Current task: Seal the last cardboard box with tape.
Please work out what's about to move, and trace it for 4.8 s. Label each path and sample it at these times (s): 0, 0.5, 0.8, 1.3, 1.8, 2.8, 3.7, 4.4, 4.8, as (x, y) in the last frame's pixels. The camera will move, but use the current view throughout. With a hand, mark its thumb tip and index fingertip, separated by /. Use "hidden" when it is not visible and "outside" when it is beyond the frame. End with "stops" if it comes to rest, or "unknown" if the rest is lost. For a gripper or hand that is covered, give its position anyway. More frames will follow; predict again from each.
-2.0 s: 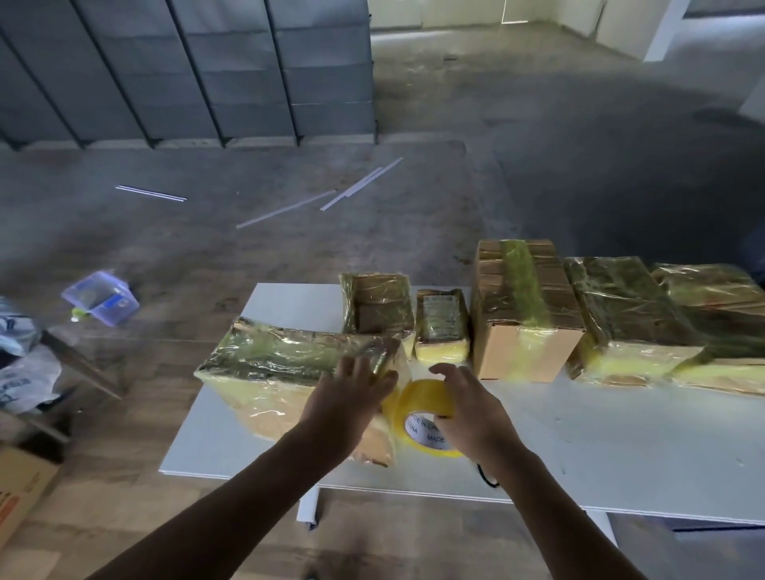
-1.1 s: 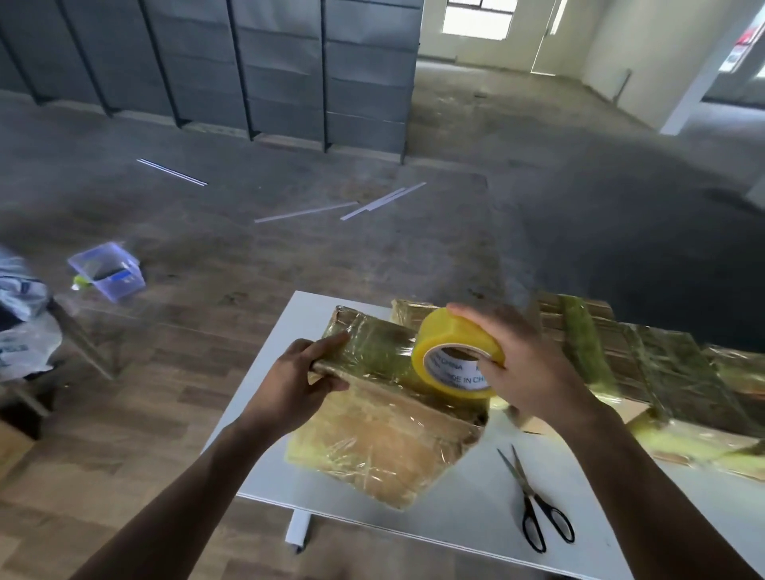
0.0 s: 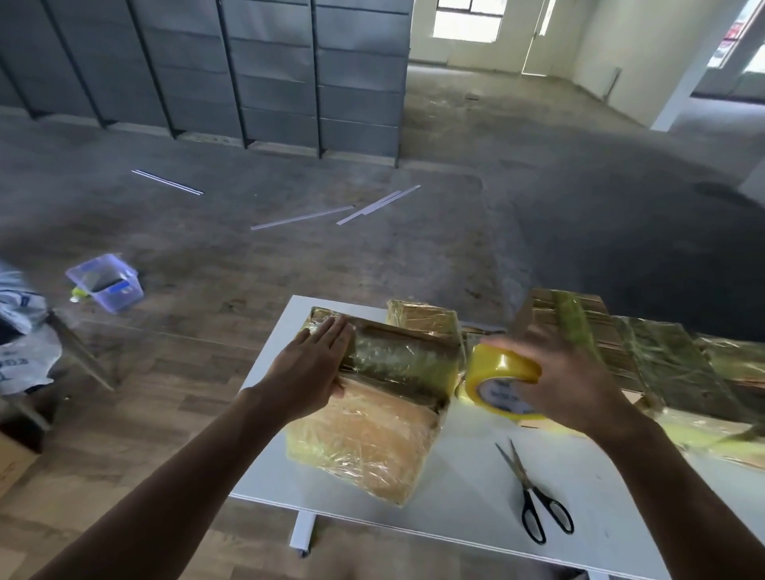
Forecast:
large flat tape-wrapped cardboard box: (373, 404) (367, 400) (371, 403) (360, 391) (371, 396) (354, 413) (370, 412) stops
yellow packing tape roll: (504, 381) (485, 419) (480, 402) (439, 341) (443, 373) (438, 389) (494, 451) (493, 448) (495, 476)
left hand: (342, 389)/(348, 319) (418, 420)/(423, 346) (400, 388)/(424, 335) (328, 354)/(327, 310) (294, 365)/(298, 321) (287, 406)/(319, 358) (287, 417)/(313, 377) (386, 427)/(422, 382) (387, 425)/(419, 383)
right hand: (509, 379)/(482, 334) (495, 411)/(462, 366) (487, 400)/(468, 351) (456, 346)/(446, 283) (460, 376)/(443, 328) (452, 393)/(424, 344) (485, 437)/(451, 405) (508, 447)/(481, 403) (502, 461)/(472, 424)

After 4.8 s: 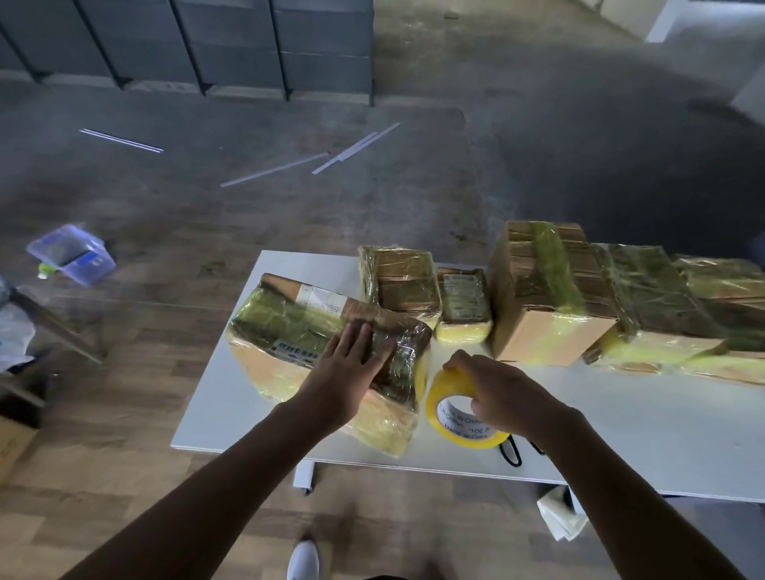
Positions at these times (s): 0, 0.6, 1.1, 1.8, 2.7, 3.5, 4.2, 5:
large flat tape-wrapped cardboard box: (327, 359) (327, 361) (303, 364) (310, 359) (289, 407) (278, 392) stops
yellow packing tape roll: (466, 409) (463, 402) (434, 394) (442, 390) (407, 399) (398, 397) stops
black-handled scissors: (512, 446) (512, 446) (512, 446) (512, 446) (512, 446) (512, 446) (505, 413) (433, 374)
left hand: (358, 371)/(386, 327) (344, 407)/(382, 341) (345, 374)/(369, 319) (425, 406)/(431, 385) (326, 339)/(324, 328) (338, 346)/(348, 310) (440, 398)/(442, 392) (387, 431)/(391, 428)
right hand: (473, 395)/(443, 362) (482, 402)/(473, 361) (447, 391)/(436, 358) (455, 398)/(455, 351) (425, 382)/(428, 369) (412, 391)/(422, 359) (512, 433)/(512, 415) (441, 391)/(448, 390)

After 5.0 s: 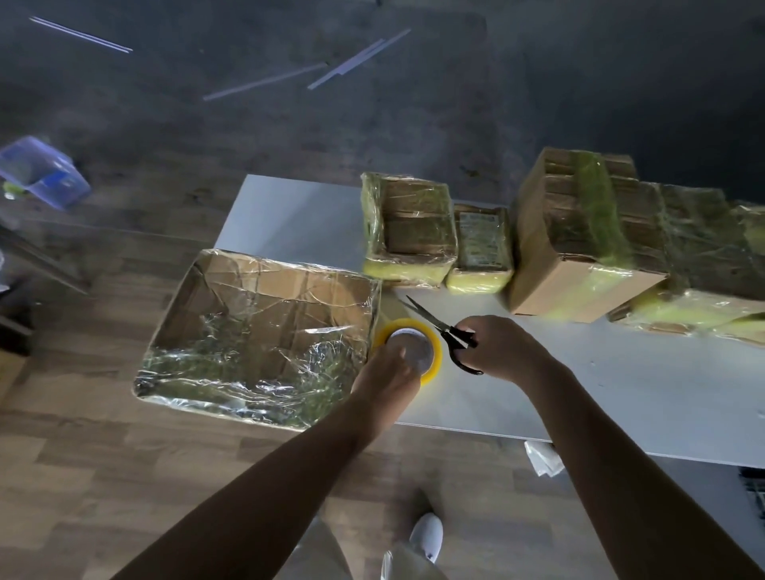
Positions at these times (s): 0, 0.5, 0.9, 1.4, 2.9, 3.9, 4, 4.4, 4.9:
yellow packing tape roll: (409, 350) (418, 352) (419, 354) (418, 353) (469, 372) (450, 369) stops
black-handled scissors: (447, 331) (427, 323) (418, 326) (414, 322) (491, 348) (504, 360) stops
left hand: (389, 388)/(393, 384) (398, 386)/(402, 385) (400, 377)/(408, 374) (400, 377)/(410, 373) (434, 431)/(451, 410) (297, 333)/(314, 317) (251, 314)/(264, 303) (221, 342)/(170, 288) (193, 299)/(174, 268)
right hand: (454, 350)/(461, 348) (439, 329)/(446, 325) (424, 326)/(431, 317) (419, 307)/(416, 305) (509, 347)/(506, 342) (354, 302)/(371, 331) (356, 302)/(378, 319) (305, 318)/(323, 259) (321, 277)/(338, 278)

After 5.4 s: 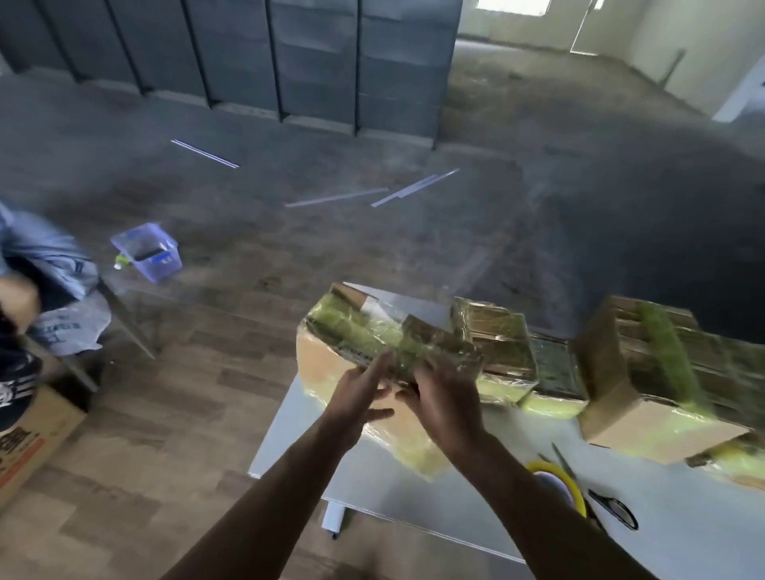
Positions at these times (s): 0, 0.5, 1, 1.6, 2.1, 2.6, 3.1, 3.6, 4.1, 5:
large flat tape-wrapped cardboard box: (382, 371) (380, 375) (353, 348) (356, 390) (355, 407) (343, 414) (339, 414) (337, 419) (344, 426) (360, 415)
left hand: (396, 351)/(398, 372) (381, 373)/(383, 383) (365, 371)/(356, 362) (354, 438)/(352, 460) (365, 424)/(379, 402) (360, 422)/(368, 399) (327, 391)/(349, 381) (325, 418)/(303, 352) (345, 386)/(390, 357) (361, 404)/(369, 386)
right hand: (401, 407)/(416, 381) (420, 376)/(443, 332) (407, 353)/(413, 337) (396, 442)/(389, 428) (404, 417)/(394, 406) (402, 392)/(404, 362) (390, 432)/(418, 450) (390, 435)/(414, 459) (403, 409)/(417, 380) (406, 411)/(414, 385)

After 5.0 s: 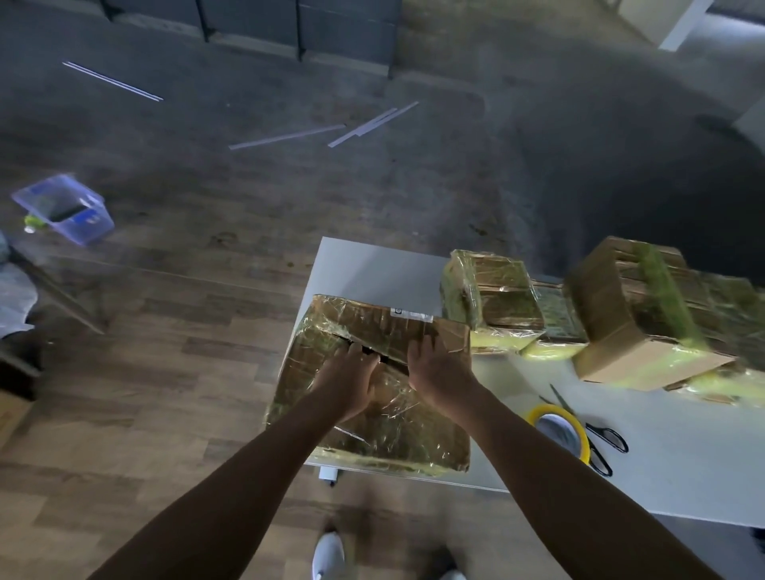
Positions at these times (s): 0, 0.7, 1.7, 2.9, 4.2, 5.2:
large flat tape-wrapped cardboard box: (373, 385) (376, 390) (399, 398) stops
yellow packing tape roll: (557, 437) (557, 437) (589, 447) (478, 341) (497, 308) (551, 350)
left hand: (371, 373)/(375, 352) (369, 394)/(373, 355) (557, 427)/(553, 422) (434, 340)/(433, 347) (483, 297)/(483, 301) (521, 336)/(526, 311)
right hand: (418, 375)/(423, 347) (419, 381)/(428, 354) (578, 433)/(590, 427) (477, 361)/(486, 321) (513, 302)/(500, 266) (527, 344)/(503, 334)

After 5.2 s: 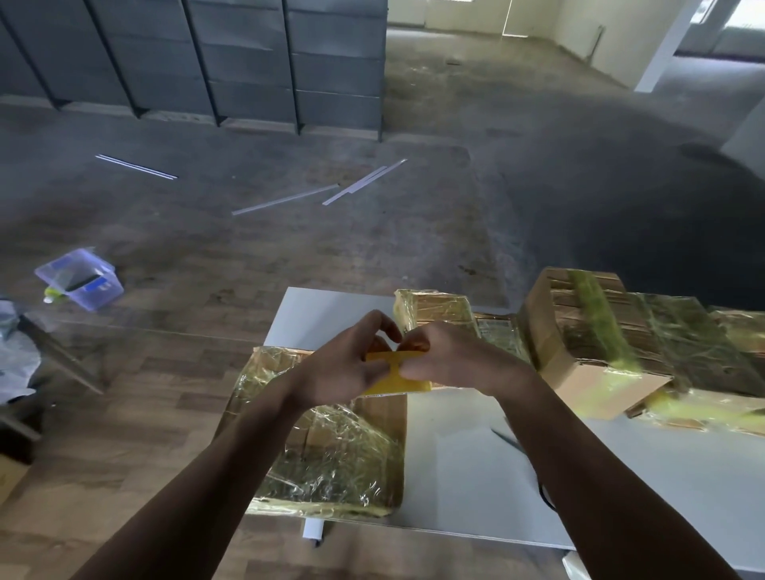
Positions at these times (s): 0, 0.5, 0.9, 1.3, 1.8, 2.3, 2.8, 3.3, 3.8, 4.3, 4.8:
yellow packing tape roll: (396, 372) (391, 352) (383, 351) (386, 348) (386, 347) (385, 346) (385, 345) (385, 346) (382, 348) stops
left hand: (391, 362)/(401, 339) (384, 341)/(390, 316) (387, 331)/(387, 327) (391, 324)/(390, 323) (390, 324)/(388, 322) (391, 325)/(389, 323) (392, 326)/(388, 321) (392, 329)/(387, 324) (389, 329)/(384, 324) (387, 334)/(384, 328) (383, 330)/(381, 325)
right hand: (397, 369)/(390, 363) (390, 344)/(388, 346) (405, 349)/(392, 352) (407, 342)/(391, 348) (410, 343)/(395, 352) (405, 344)/(394, 351) (404, 348)/(388, 345) (400, 357)/(387, 348) (401, 351)/(385, 349) (397, 356)/(385, 347) (393, 361)/(380, 346)

